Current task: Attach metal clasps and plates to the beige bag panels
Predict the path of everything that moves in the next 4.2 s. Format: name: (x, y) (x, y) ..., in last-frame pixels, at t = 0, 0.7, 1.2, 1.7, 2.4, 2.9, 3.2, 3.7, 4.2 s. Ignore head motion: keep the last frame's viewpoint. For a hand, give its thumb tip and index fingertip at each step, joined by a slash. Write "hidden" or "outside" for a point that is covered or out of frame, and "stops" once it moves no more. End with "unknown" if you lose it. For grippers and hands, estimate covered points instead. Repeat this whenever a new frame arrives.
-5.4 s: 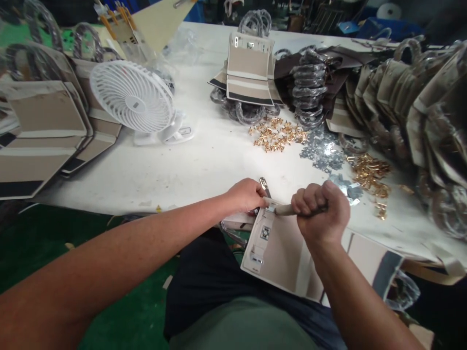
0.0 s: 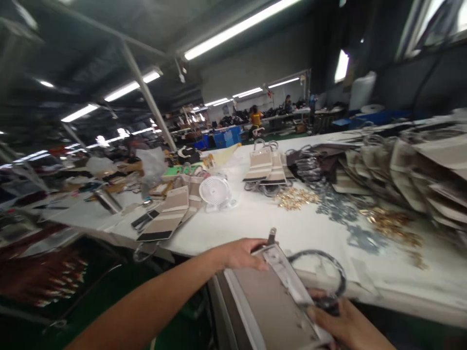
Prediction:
beige bag panel with handles: (266, 301) (259, 272) (258, 269) stops
hand tool with wooden handle: hidden (349, 302) hidden hidden (375, 242) (382, 242) (311, 239) (308, 242) (320, 260)
small silver oblong plate: hidden hidden hidden hidden hidden (365, 243) (300, 244) (298, 244) (303, 249)
left hand: (272, 276)/(281, 254) (295, 256)/(291, 244) (299, 266)/(298, 250) (297, 265)/(298, 247) (295, 263)/(298, 248) (297, 266)/(297, 248) (297, 266)/(297, 248) (296, 266)/(297, 247) (302, 269)/(299, 247)

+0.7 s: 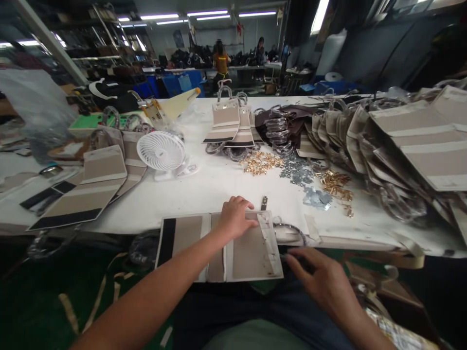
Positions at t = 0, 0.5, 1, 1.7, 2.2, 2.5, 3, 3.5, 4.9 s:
hand tool with wooden handle: (301, 260) hidden hidden (322, 202) (326, 201) (272, 206) (268, 209) (278, 224) (280, 233)
small silver oblong plate: hidden hidden hidden hidden (314, 204) (261, 212) (260, 212) (264, 216) (264, 216)
left hand: (255, 223)/(252, 212) (258, 234)/(258, 218) (256, 232)/(259, 215) (255, 231)/(258, 215) (256, 233)/(257, 216) (256, 233)/(257, 216) (256, 233)/(258, 216) (261, 235)/(259, 215) (267, 234)/(263, 218)
right hand: (283, 255)/(281, 254) (267, 225)/(265, 215) (267, 225)/(264, 214) (310, 205)/(309, 201) (314, 204)/(315, 206) (267, 213)/(263, 215) (263, 215)/(262, 215) (272, 227)/(268, 221) (274, 241)/(270, 234)

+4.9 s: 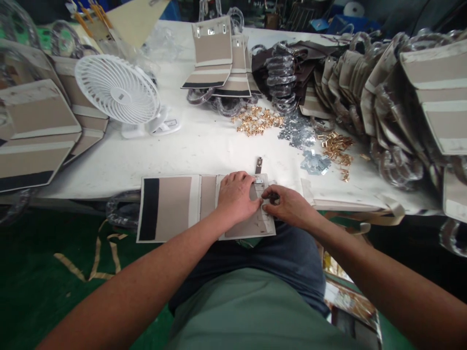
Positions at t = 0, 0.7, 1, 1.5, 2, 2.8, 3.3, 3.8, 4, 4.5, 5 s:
beige bag panel with handles: (206, 207) (206, 207) (205, 205) (197, 212) (197, 211) (202, 209) stops
hand tool with wooden handle: (274, 197) (269, 197) (270, 194) (278, 155) (284, 135) (284, 135) (294, 173) (271, 195) (270, 195) (268, 195) (277, 173)
small silver square plate: hidden hidden hidden hidden hidden (278, 139) (268, 168) (257, 203) stops
left hand: (259, 199)/(256, 182) (260, 199)/(255, 183) (258, 200)/(253, 182) (253, 204)/(251, 180) (253, 202)/(250, 179) (251, 202)/(253, 180) (252, 201)/(254, 181) (252, 205)/(254, 182) (255, 210)/(253, 182) stops
right hand: (267, 205)/(263, 198) (266, 205)/(264, 198) (266, 206)/(263, 199) (267, 163)/(265, 163) (282, 138)/(279, 136) (280, 142)/(278, 140) (267, 166)/(267, 164) (259, 200)/(258, 199) (260, 201)/(258, 200) (259, 201)/(259, 200) (295, 134)/(300, 159)

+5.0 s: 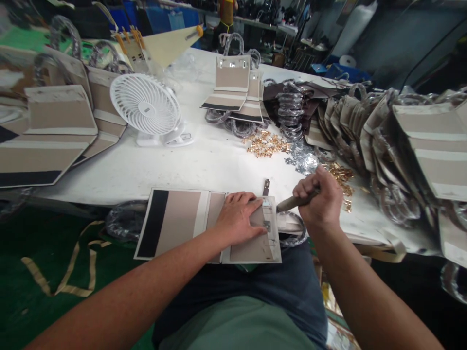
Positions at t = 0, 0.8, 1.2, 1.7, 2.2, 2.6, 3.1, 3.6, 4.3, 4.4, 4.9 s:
beige bag panel with handles: (209, 226) (211, 223) (210, 226) (209, 227) (210, 228) (211, 224) (212, 224) (212, 225) (214, 229) (211, 228) (212, 235)
hand tool with wooden handle: (295, 201) (280, 195) (276, 190) (264, 195) (271, 194) (286, 209) (281, 217) (273, 216) (279, 226) (288, 226) (293, 300)
right hand: (317, 168)/(318, 190) (299, 168)/(302, 186) (266, 168)/(275, 188) (251, 182)/(265, 200) (272, 176)/(281, 198) (300, 187)/(306, 208) (305, 195)/(307, 213) (264, 199)/(273, 219) (276, 206)/(284, 226) (286, 210)/(294, 231) (291, 252)/(284, 258)

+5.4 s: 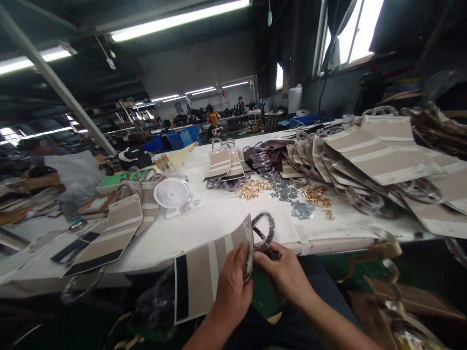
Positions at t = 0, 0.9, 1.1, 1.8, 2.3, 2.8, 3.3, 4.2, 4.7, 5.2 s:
beige bag panel with handles: (214, 272) (250, 259) (252, 253) (255, 246) (233, 233) (252, 247) (282, 255) (279, 248) (277, 249) (282, 248)
hand tool with wooden handle: (271, 254) (296, 204) hidden hidden hidden hidden (261, 221) (245, 233) (238, 234) (253, 233)
small silver square plate: hidden hidden hidden hidden hidden (232, 233) (250, 256) hidden hidden hidden
left hand: (250, 270)/(250, 243) (213, 232)/(224, 225) (220, 226)/(231, 220) (220, 219)/(236, 218) (229, 238)/(231, 205) (204, 230)/(211, 202) (248, 257)/(252, 256) (250, 249)/(254, 252) stops
right hand: (254, 253)/(253, 251) (277, 192)/(268, 202) unknown

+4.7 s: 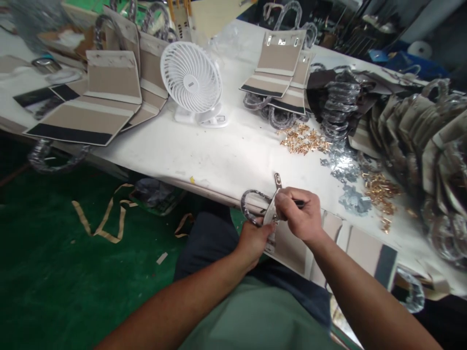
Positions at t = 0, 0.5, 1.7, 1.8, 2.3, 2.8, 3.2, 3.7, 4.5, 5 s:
beige bag panel with handles: (328, 248) (332, 249) (327, 247) (327, 248) (323, 247) (319, 249) (317, 254) stops
hand tool with wooden handle: (290, 207) (314, 218) (323, 234) (325, 234) (335, 200) (358, 203) (322, 224) (296, 194) (305, 213) (314, 225)
small silver oblong plate: hidden hidden hidden hidden hidden (342, 201) (286, 200) (279, 197) stops
left hand: (280, 224)/(278, 226) (281, 226)/(280, 225) (276, 217)/(284, 195) (275, 215)/(284, 195) (275, 209)/(284, 194) (276, 202)/(280, 195) (277, 204)/(281, 195) (276, 205)/(280, 195) (280, 200)/(281, 195) (281, 198)/(280, 197)
right hand: (275, 196)/(286, 219) (306, 199)/(308, 221) (290, 204)/(287, 208) (289, 204)/(286, 206) (327, 198)/(322, 197) (348, 205)/(344, 204) (297, 201)/(292, 202) (286, 198)/(281, 199) (285, 199)/(282, 198) (287, 199)/(284, 201)

